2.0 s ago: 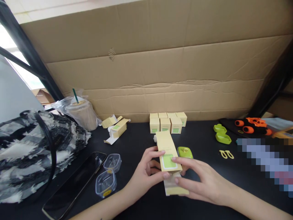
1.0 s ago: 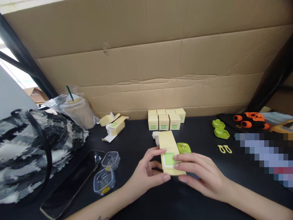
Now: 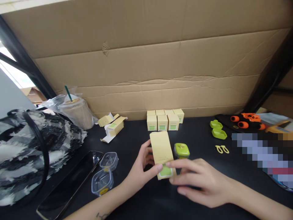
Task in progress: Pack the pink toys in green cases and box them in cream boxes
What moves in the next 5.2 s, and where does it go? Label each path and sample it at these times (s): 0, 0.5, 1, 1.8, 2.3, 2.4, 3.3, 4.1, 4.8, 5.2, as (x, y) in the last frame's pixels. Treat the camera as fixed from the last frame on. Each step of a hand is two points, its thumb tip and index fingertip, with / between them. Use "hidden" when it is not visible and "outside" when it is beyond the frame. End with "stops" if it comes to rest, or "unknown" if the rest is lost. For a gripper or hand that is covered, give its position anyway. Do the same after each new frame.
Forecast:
cream cardboard box: (164, 160) (174, 173) (172, 178) (178, 176) (180, 179) (180, 179) (178, 178) (177, 177) (176, 174) (176, 174)
assembled green-lidded case: (182, 151) (181, 151) (181, 151) (174, 146) (173, 162) (173, 163) (172, 171) (171, 170) hidden hidden
left hand: (163, 165)/(154, 141) (168, 190)/(167, 158) (166, 190)/(164, 159) (175, 189)/(162, 164) (175, 189)/(162, 163) (175, 190)/(163, 162) (176, 191)/(164, 162) (171, 189)/(166, 155) (173, 188)/(174, 160) (173, 190)/(169, 160)
right hand: (181, 183)/(172, 181) (183, 160)/(177, 143) (181, 153)/(178, 145) (180, 138)/(178, 139) (180, 158)/(179, 162) (181, 160)/(180, 165) (178, 172)/(180, 174) (184, 163)/(176, 153) (179, 165)/(171, 158) (176, 159)/(169, 160)

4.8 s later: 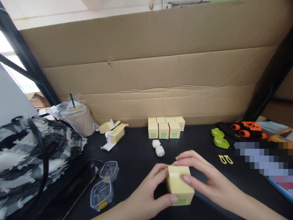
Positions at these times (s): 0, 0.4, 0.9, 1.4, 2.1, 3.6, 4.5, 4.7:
cream cardboard box: (180, 186) (180, 187) (180, 187) (180, 189) (192, 142) (186, 130) stops
green case lid: (222, 143) (222, 143) (222, 143) (222, 143) (222, 143) (222, 143) (220, 137) (214, 141)
left hand: (177, 203)/(177, 170) (178, 205)/(173, 171) (176, 203)/(172, 170) (175, 202)/(173, 174) (170, 191)/(165, 164) (168, 201)/(174, 187) (167, 187)/(168, 195) (170, 184)/(170, 187)
right hand: (183, 176)/(175, 168) (180, 170)/(173, 170) (178, 167)/(175, 172) (179, 168)/(176, 172) (194, 144)/(190, 136) (181, 173)/(174, 176) (211, 136)/(215, 133) unknown

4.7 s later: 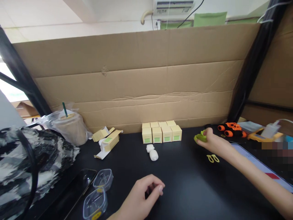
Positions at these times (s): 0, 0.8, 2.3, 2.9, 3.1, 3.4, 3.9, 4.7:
green case lid: (202, 142) (160, 173) (168, 170) (169, 171) (170, 171) (171, 173) (170, 169) (170, 173)
yellow loop strap: (210, 158) (210, 158) hidden hidden hidden hidden (173, 162) hidden
left hand: (163, 186)/(164, 190) (156, 169)/(162, 174) (166, 172)/(170, 169) (166, 172)/(172, 173) (168, 173)/(172, 175) (168, 174)/(173, 174) (165, 172)/(171, 171) (169, 178)/(172, 176)

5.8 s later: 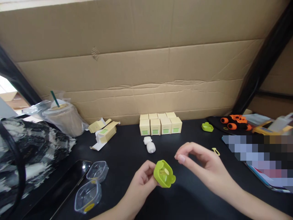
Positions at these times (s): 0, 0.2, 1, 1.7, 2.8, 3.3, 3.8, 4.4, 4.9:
green case lid: (164, 174) (163, 172) (167, 176) (169, 179) (156, 164) (157, 167) (156, 166) (163, 175) (164, 182)
yellow loop strap: (165, 172) (165, 170) (166, 176) (157, 178) (156, 164) (155, 168) (154, 165) hidden hidden
left hand: (166, 173)/(161, 176) (165, 172)/(159, 175) (159, 179)/(157, 180) (154, 181)/(155, 180) (154, 161)/(159, 155) (152, 162)/(161, 161) (151, 161)/(161, 161) (157, 174)/(168, 167) (160, 179)/(171, 170)
right hand: (178, 155)/(178, 159) (181, 149)/(173, 142) (167, 193)/(162, 165) (171, 193)/(163, 164) (174, 182)/(176, 185) unknown

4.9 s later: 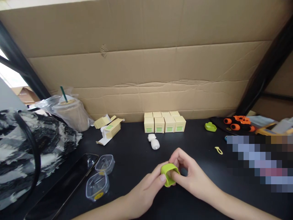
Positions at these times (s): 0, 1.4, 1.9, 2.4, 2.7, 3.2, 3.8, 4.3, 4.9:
green case lid: (169, 175) (162, 167) (160, 167) (160, 168) (160, 171) (162, 174) (163, 178) (161, 177) (166, 176)
small pale toy: (155, 144) (166, 142) (167, 165) (167, 165) (167, 170) (168, 172) (168, 177) (166, 177) (166, 173)
left hand: (166, 172)/(176, 164) (156, 159)/(164, 158) (160, 161)/(168, 163) (160, 160)/(169, 164) (162, 162)/(171, 166) (165, 169)/(170, 171) (161, 169)/(164, 172) (160, 168)/(162, 173) (159, 171)/(166, 174)
right hand: (170, 171)/(172, 167) (164, 144)/(162, 140) (168, 173)/(162, 160) (168, 174)/(160, 160) (165, 178)/(159, 163) (165, 178)/(159, 169) (167, 180)/(162, 177) (168, 179)/(162, 177) (165, 179)/(157, 174)

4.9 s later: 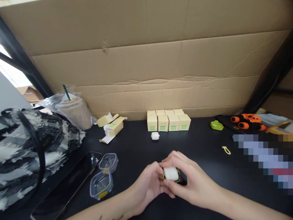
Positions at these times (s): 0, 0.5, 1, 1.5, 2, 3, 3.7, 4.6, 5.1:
green case lid: (171, 176) (170, 170) (181, 153) (181, 154) (182, 150) (175, 161) (174, 162) stops
yellow loop strap: hidden hidden hidden hidden (190, 154) (176, 155) (174, 157) stops
small pale toy: (171, 174) (170, 166) (179, 148) (179, 150) (175, 149) hidden hidden hidden hidden
clear plastic case base: (108, 163) (108, 163) (108, 163) (120, 160) (167, 177) (173, 171) stops
clear plastic case base: (101, 185) (101, 185) (101, 185) (101, 185) (101, 185) (101, 185) (101, 185) (104, 181) (111, 159)
left hand: (164, 171)/(171, 174) (167, 171)/(177, 166) (124, 147)/(123, 141) (127, 150)/(128, 153) (165, 189)/(172, 161) (172, 177)/(171, 158) (171, 176)/(171, 158) (103, 192)/(120, 163) (120, 146)/(121, 127)
right hand: (170, 179)/(162, 174) (174, 180)/(166, 159) (178, 159)/(177, 140) (178, 160)/(177, 141) (179, 158)/(179, 141) (176, 169)/(171, 157) (175, 174)/(169, 159) (173, 172)/(170, 163) (175, 172)/(171, 162)

